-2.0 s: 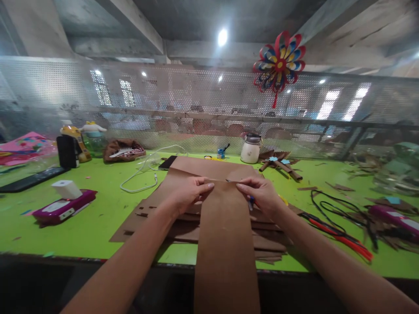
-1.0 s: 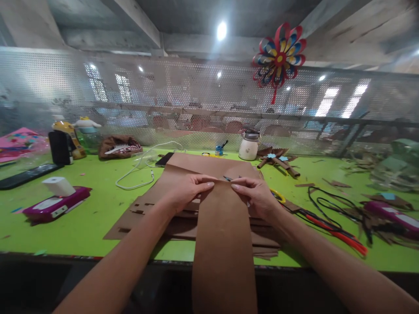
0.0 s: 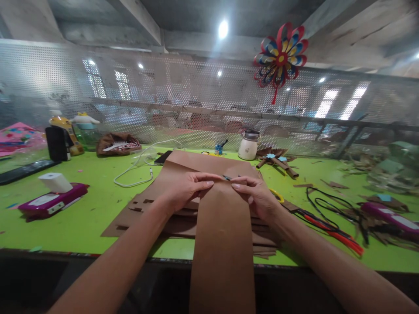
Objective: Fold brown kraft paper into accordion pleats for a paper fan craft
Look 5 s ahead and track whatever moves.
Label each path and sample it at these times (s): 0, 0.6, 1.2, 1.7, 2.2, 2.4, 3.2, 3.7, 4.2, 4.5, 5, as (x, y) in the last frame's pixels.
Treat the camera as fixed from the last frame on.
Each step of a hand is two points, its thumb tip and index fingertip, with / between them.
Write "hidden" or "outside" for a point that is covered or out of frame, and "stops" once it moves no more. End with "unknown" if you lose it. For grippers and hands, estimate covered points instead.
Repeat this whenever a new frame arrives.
long brown kraft paper strip: (223, 240) (221, 240) (221, 241) (224, 241) (220, 242) (221, 242) (225, 247) (224, 256) (224, 257) (226, 257) (227, 257)
left hand: (215, 185)/(222, 178) (216, 189)/(221, 180) (217, 188)/(217, 187) (216, 188)/(221, 182) (215, 187)/(221, 181) (216, 189)/(222, 180) (212, 191)/(221, 190) (221, 198)/(221, 206) (222, 202)/(221, 209) (223, 202)/(218, 208) (223, 203)/(226, 208)
right hand: (235, 187)/(233, 182) (233, 188)/(233, 186) (232, 189)/(232, 188) (232, 190)/(228, 183) (233, 190)/(229, 184) (233, 190)/(230, 185) (234, 193)/(231, 190) (228, 200)/(223, 199) (226, 205)/(220, 197) (227, 204)/(225, 201) (233, 205)/(231, 207)

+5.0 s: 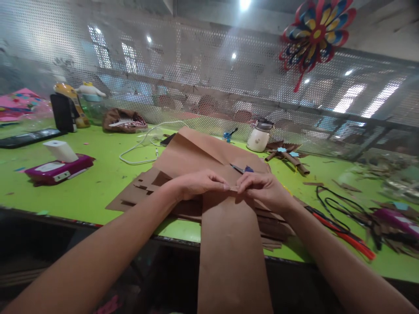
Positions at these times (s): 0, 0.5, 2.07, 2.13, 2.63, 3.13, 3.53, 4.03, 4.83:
long brown kraft paper strip: (232, 244) (237, 240) (224, 220) (227, 220) (228, 222) (220, 226) (221, 224) (218, 221) (222, 226)
left hand: (232, 190)/(233, 196) (231, 189)/(231, 188) (225, 171)/(229, 161) (224, 171)/(229, 161) (212, 173)/(227, 170) (227, 165)/(228, 157) (232, 171)/(227, 167) (230, 167)/(224, 173) (234, 173)/(228, 176)
right hand: (242, 193)/(240, 195) (242, 184)/(238, 180) (248, 178)/(242, 170) (248, 176)/(242, 170) (254, 178)/(251, 174) (254, 180)/(244, 176) (253, 180)/(243, 173) (241, 189)/(234, 174) (250, 187)/(237, 182)

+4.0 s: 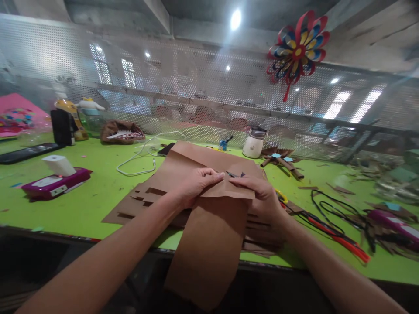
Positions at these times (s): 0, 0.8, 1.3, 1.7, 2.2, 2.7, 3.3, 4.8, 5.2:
long brown kraft paper strip: (214, 230) (218, 235) (224, 236) (229, 236) (228, 243) (231, 249) (230, 253) (226, 258) (226, 262)
left hand: (224, 175)/(219, 182) (228, 182)/(223, 185) (227, 181)/(222, 185) (227, 181)/(226, 187) (233, 190)/(224, 198) (234, 193)/(222, 203) (232, 197)/(230, 199) (219, 201)/(222, 196) (212, 218)/(224, 212)
right hand: (236, 197)/(229, 182) (244, 195)/(232, 190) (242, 189)/(233, 180) (261, 182)/(250, 174) (239, 192)/(239, 197) (236, 194)/(235, 198) (233, 196)/(234, 201) (231, 208)/(229, 212) (233, 220)/(221, 210)

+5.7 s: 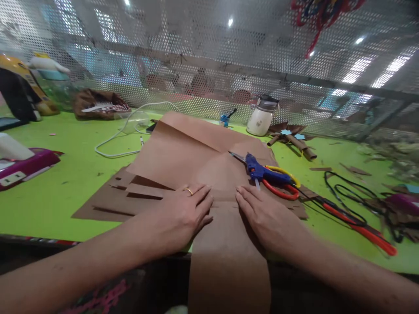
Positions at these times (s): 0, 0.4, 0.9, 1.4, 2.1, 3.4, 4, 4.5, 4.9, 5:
long brown kraft paper strip: (228, 246) (229, 254) (228, 261) (227, 263) (221, 245) (208, 247) (204, 257) (198, 267) (198, 298) (203, 289)
left hand: (213, 218)/(215, 202) (212, 217)/(218, 207) (197, 217)/(204, 207) (196, 210)/(197, 206) (211, 198)/(198, 196) (206, 150)/(220, 172) (217, 182)/(211, 185) (212, 183)/(209, 184) (212, 185)/(212, 185) (215, 186)/(214, 186)
right hand: (246, 214)/(235, 195) (235, 211)/(219, 196) (244, 212)/(232, 194) (249, 212)/(248, 210) (236, 201)/(234, 194) (234, 182)/(234, 183) (232, 185)/(230, 188) (227, 186)/(227, 189) (226, 185)/(224, 189) (226, 186)/(223, 189)

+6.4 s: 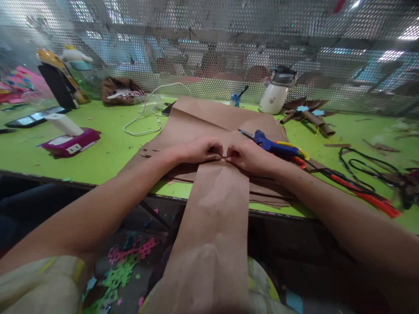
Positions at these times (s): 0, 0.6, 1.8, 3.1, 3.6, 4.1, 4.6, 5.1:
long brown kraft paper strip: (215, 227) (215, 228) (218, 229) (220, 210) (223, 203) (225, 207) (230, 207) (237, 209)
left hand: (219, 159)/(221, 158) (219, 159)/(217, 164) (210, 161)/(211, 165) (231, 153)/(220, 161) (230, 152)/(222, 160) (236, 156)/(227, 162) (236, 154)/(228, 160) (230, 154)/(227, 162)
right hand: (228, 159)/(230, 161) (234, 164)/(236, 165) (236, 173)/(236, 173) (244, 155)/(237, 154) (233, 152)/(232, 158) (239, 154)/(240, 164) (236, 150)/(235, 157) (241, 151)/(241, 162)

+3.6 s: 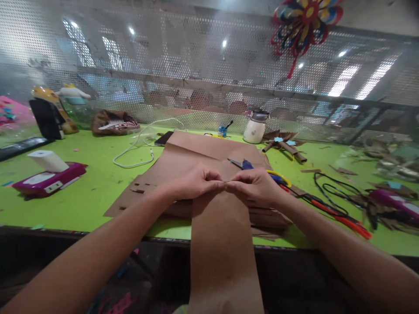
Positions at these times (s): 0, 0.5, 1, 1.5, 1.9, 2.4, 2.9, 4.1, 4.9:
long brown kraft paper strip: (223, 242) (225, 246) (230, 246) (237, 247) (241, 249) (242, 243) (240, 241) (225, 235) (221, 235)
left hand: (226, 186)/(218, 193) (232, 190)/(223, 195) (231, 188)/(224, 193) (227, 189)/(224, 196) (227, 190)/(219, 198) (222, 182)/(218, 189) (217, 182)/(218, 185) (214, 156)/(220, 171) (217, 169)/(213, 170)
right hand: (228, 186)/(228, 191) (234, 188)/(235, 196) (232, 185)/(231, 190) (236, 185)/(236, 194) (239, 182)/(243, 192) (246, 175)/(240, 181) (247, 173)/(253, 184) (237, 167)/(237, 170) (235, 169)/(237, 174)

